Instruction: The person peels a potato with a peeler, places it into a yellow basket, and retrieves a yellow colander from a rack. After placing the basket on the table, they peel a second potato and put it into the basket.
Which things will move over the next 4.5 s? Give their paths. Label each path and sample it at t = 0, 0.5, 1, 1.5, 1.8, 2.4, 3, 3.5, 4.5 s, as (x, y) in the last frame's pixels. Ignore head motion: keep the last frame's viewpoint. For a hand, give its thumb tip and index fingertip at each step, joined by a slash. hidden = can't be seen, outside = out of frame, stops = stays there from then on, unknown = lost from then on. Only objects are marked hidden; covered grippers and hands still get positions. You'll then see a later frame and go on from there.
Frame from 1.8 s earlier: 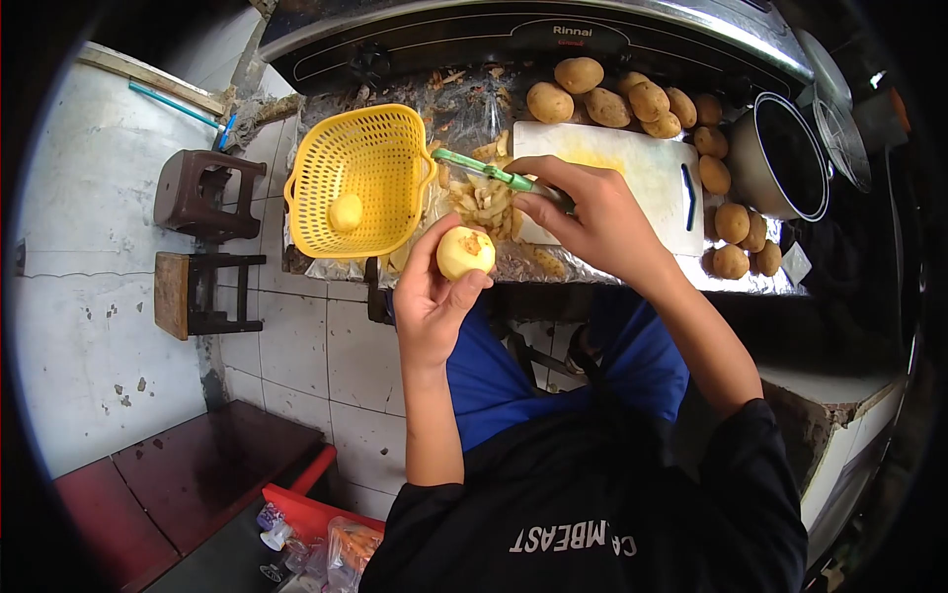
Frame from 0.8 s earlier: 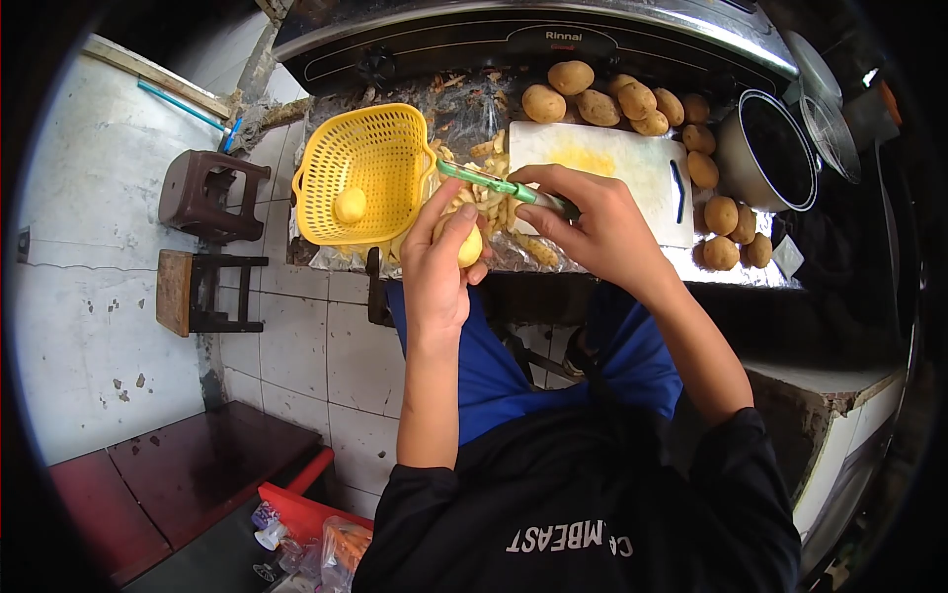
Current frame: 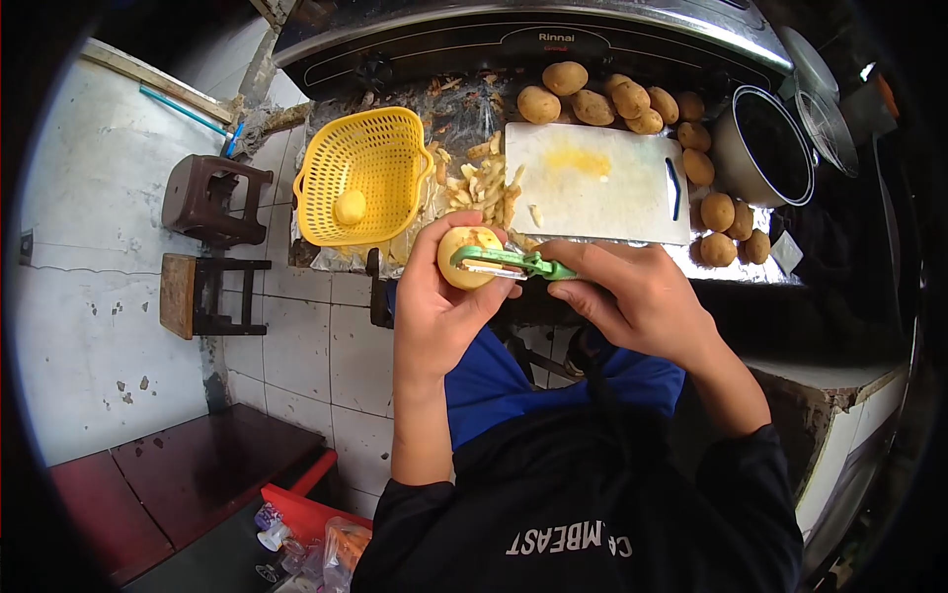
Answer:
green vegetable peeler: (530, 265) (531, 285) (522, 298) (522, 328) (522, 307) (499, 175) (498, 173) (498, 180) (525, 253)
peeled yellow potato: (468, 256) (474, 280) (474, 300) (480, 334) (488, 348) (467, 252) (452, 259) (452, 237) (452, 263)
left hand: (511, 279)/(479, 217) (520, 304)/(483, 232) (522, 325)/(480, 250) (514, 376)/(490, 276) (524, 410)/(509, 278) (503, 274)/(458, 195) (484, 271)/(442, 213) (469, 207)/(469, 200) (510, 275)/(465, 224)
right hand: (555, 296)/(541, 251) (559, 314)/(553, 274) (561, 318)/(548, 275) (561, 345)/(544, 305) (557, 335)/(544, 287) (515, 210)/(512, 178) (511, 191)/(515, 177) (509, 204)/(505, 180) (548, 285)/(544, 244)

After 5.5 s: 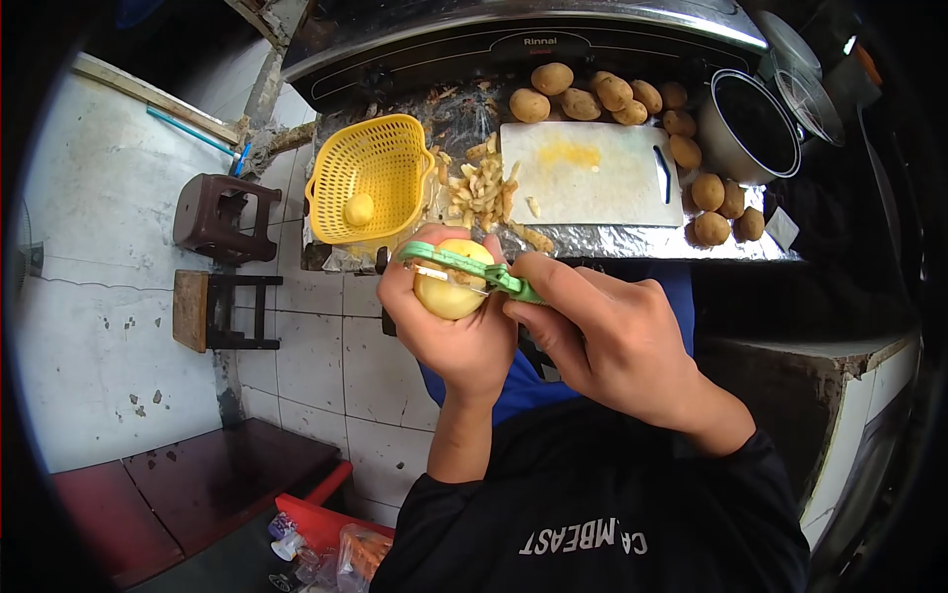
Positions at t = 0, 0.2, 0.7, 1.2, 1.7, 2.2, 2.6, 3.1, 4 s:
green vegetable peeler: (495, 276) (494, 283) (476, 282) (483, 299) (496, 292) (509, 300) (516, 306) (522, 329) (547, 233)
peeled yellow potato: (452, 280) (450, 287) (433, 292) (434, 307) (453, 301) (468, 308) (484, 313) (486, 335) (526, 276)
left hand: (504, 243)/(426, 241) (494, 244)/(420, 252) (461, 228)/(393, 256) (499, 291)/(425, 253) (503, 324)/(474, 257) (493, 348)/(511, 269) (487, 352)/(553, 206) (514, 376)/(566, 224) (536, 309)/(519, 146)
right hand: (523, 317)/(523, 269) (527, 325)/(527, 282) (501, 329)/(511, 283) (537, 327)/(535, 275) (543, 315)/(542, 270) (547, 318)/(545, 272) (557, 323)/(555, 278) (574, 311)/(560, 288) (579, 269)/(592, 228)

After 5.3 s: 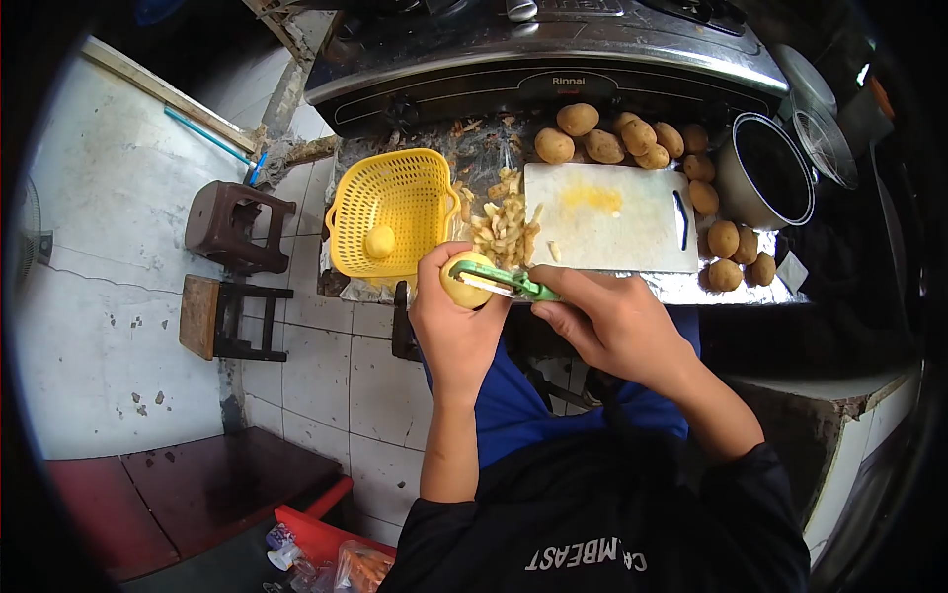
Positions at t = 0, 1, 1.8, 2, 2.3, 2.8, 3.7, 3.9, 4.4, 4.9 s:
green vegetable peeler: (518, 283) (523, 324) (520, 340) (521, 334) (518, 317) (533, 276) (520, 345) (516, 359) (534, 323) (548, 240)
peeled yellow potato: (468, 280) (464, 310) (467, 330) (467, 331) (469, 329) (461, 331) (451, 346) (449, 360) (440, 372) (415, 315)
left hand: (503, 276)/(463, 245) (515, 319)/(460, 278) (506, 356)/(452, 293) (504, 353)/(450, 293) (495, 353)/(449, 289) (490, 349)/(442, 295) (482, 359)/(427, 314) (486, 372)/(426, 327) (479, 378)/(414, 342) (439, 339)/(401, 277)
right hand: (541, 315)/(537, 275) (538, 360)/(546, 327) (532, 376)/(542, 341) (531, 372)/(541, 337) (531, 348)/(545, 321) (532, 296)/(542, 264) (533, 385)/(537, 350) (530, 397)/(537, 363) (535, 363)/(549, 327) (561, 270)/(565, 247)

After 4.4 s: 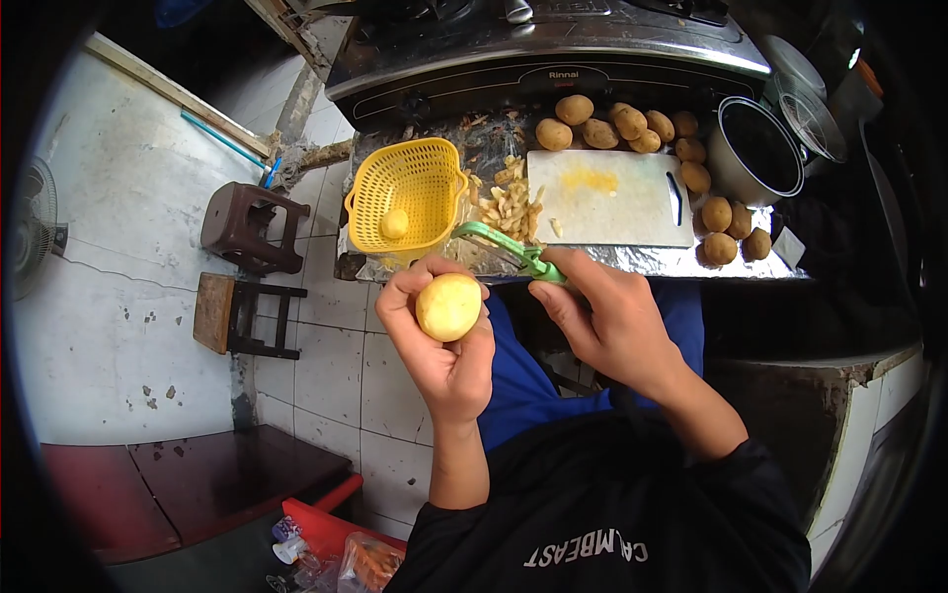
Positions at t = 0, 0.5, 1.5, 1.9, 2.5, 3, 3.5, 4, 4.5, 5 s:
green vegetable peeler: (530, 258) (546, 205) (656, 261) (698, 311) (713, 313) (629, 315) (592, 327) (586, 306) (574, 306) (551, 237)
peeled yellow potato: (447, 307) (426, 265) (427, 192) stops
brown-skinned potato: (573, 110) (573, 110) (573, 110) (573, 110) (571, 157) (593, 304) (562, 323) (550, 321) (533, 329) (514, 307)
left hand: (483, 314)/(425, 272) (448, 285)/(415, 230) (390, 184)/(376, 159) (572, 134)/(544, 104) (589, 175)/(567, 132) (565, 288)/(605, 261) (535, 300)/(564, 280) (515, 304)/(544, 282) (496, 310)/(529, 276) (483, 291)/(515, 258)
right hand: (533, 295)/(545, 262) (559, 231)/(562, 211) (657, 279)/(643, 268) (701, 323)/(684, 319) (716, 326)/(698, 320) (636, 344)/(642, 320) (594, 350)/(604, 328) (590, 333)/(606, 324) (580, 334)/(596, 325) (558, 261)/(567, 247)

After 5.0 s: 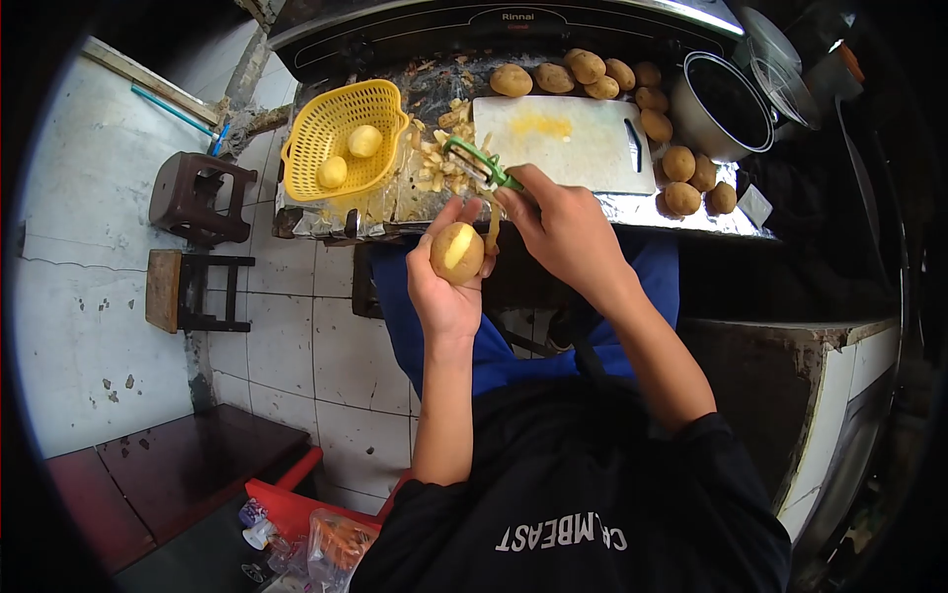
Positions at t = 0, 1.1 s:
green vegetable peeler: (495, 172) (455, 266)
brown-skinned potato: (456, 252) (414, 241)
left hand: (420, 235)/(457, 199) (376, 239)/(405, 208)
right hand: (503, 197)/(514, 183) (462, 294)/(471, 273)

